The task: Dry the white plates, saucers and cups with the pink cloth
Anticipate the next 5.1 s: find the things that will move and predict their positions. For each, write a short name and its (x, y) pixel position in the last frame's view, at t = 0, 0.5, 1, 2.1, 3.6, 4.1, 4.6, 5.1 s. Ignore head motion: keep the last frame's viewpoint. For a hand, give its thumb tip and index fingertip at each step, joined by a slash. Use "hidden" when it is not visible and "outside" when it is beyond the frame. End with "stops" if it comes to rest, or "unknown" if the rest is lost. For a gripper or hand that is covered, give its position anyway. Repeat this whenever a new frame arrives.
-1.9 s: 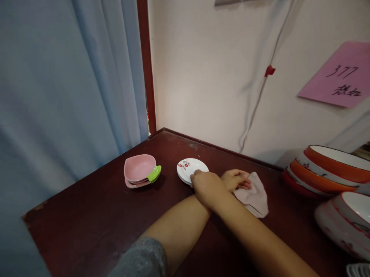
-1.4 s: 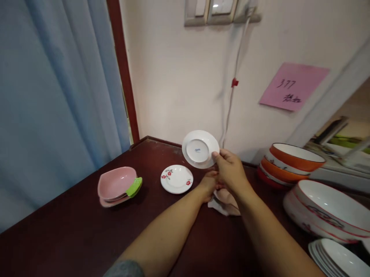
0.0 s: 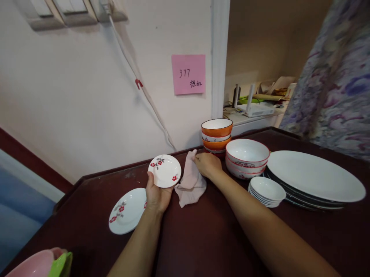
small white plate with red flowers: (165, 171) (166, 167) (170, 166) (170, 169) (180, 178) (179, 170) (180, 179) (181, 170)
pink cloth: (190, 182) (180, 170) (183, 170) (186, 176) (190, 176) (191, 175) (192, 187) (193, 181)
left hand: (150, 171)/(159, 164) (155, 171)/(167, 167) (157, 171)/(168, 165) (151, 173)/(169, 166) (181, 177)/(178, 167) (175, 173)/(169, 163) (177, 174)/(174, 165) (176, 173)/(174, 164)
right hand: (193, 157)/(195, 161) (163, 182)/(160, 182) (166, 184)/(160, 175) (164, 184)/(159, 177) (185, 161)/(180, 158) (189, 156)/(186, 156) (181, 169)/(182, 167) (190, 160)/(189, 160)

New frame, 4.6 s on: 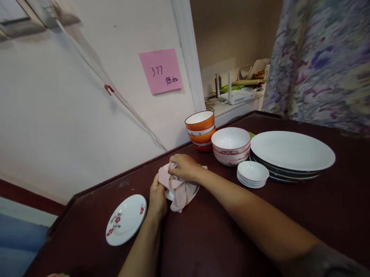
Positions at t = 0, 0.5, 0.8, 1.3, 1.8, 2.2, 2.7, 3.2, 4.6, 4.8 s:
small white plate with red flowers: (171, 180) (171, 170) (172, 175) (173, 173) (168, 169) (170, 168) (173, 171) (170, 168) (170, 158) (170, 159)
pink cloth: (179, 187) (181, 180) (182, 186) (182, 180) (185, 181) (185, 184) (186, 184) (186, 183) (185, 171) (185, 171)
left hand: (167, 175)/(164, 167) (166, 175)/(164, 166) (167, 175)/(164, 167) (168, 175)/(164, 166) (166, 173)/(164, 168) (166, 173)/(162, 166) (170, 175)/(166, 165) (166, 174)/(164, 166) (160, 173)/(170, 169) (161, 174)/(166, 167)
right hand: (171, 170)/(171, 167) (178, 159)/(178, 159) (176, 162)/(176, 163) (177, 161)/(180, 161) (180, 158)/(177, 158) (180, 156)/(179, 158) (178, 162)/(179, 159) (181, 158)/(178, 156) (183, 146)/(180, 145) unknown

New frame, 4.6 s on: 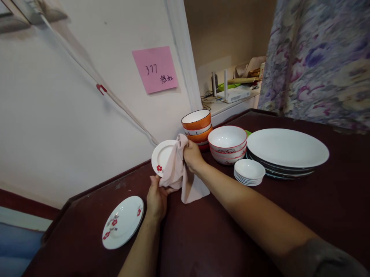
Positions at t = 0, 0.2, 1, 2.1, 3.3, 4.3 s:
small white plate with red flowers: (166, 158) (167, 159) (164, 158) (160, 170) (169, 176) (156, 169)
pink cloth: (182, 171) (182, 171) (181, 170) (181, 185) (180, 182) (170, 175)
left hand: (156, 174)/(167, 169) (158, 175)/(163, 168) (155, 177)/(155, 165) (157, 175)/(154, 172) (170, 177)/(167, 171) (138, 179)/(154, 167)

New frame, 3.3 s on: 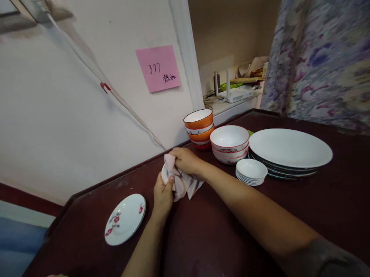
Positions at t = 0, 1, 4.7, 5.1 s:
small white plate with red flowers: (171, 175) (158, 168) (153, 167) (139, 165)
pink cloth: (182, 180) (172, 173) (172, 172) (162, 183)
left hand: (171, 176)/(168, 170) (140, 177)/(156, 165) (147, 170)/(146, 163) (130, 176)/(142, 163)
right hand: (175, 161)/(167, 163) (159, 191)/(149, 177) (173, 177)/(163, 156) (161, 192)/(147, 181)

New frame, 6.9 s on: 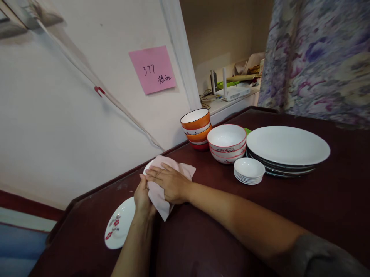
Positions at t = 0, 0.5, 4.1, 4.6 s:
small white plate with red flowers: (157, 173) (134, 170) (357, 206) (356, 207)
pink cloth: (167, 182) (169, 190) (175, 181) (175, 181)
left hand: (145, 176)/(153, 170) (113, 177)/(118, 166) unknown
right hand: (160, 191)/(146, 179) (165, 191)/(152, 183) outside/(364, 186) (362, 181)/(359, 169)

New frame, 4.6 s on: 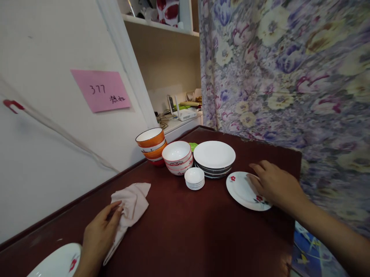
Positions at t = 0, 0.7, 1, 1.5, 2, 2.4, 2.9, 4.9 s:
small white plate with red flowers: (249, 191) (249, 191) (249, 191) (249, 191) (249, 191) (249, 191) (241, 188) hidden
stack of large white plates: (214, 158) (214, 158) (213, 158) (211, 155) (209, 150) (210, 151) (210, 151) hidden
right hand: (249, 175)/(249, 168) (223, 175)/(206, 158) (224, 176)/(206, 161) (222, 173)/(205, 159) (219, 167)/(203, 154) (225, 170)/(218, 154) (237, 205)/(229, 187) outside

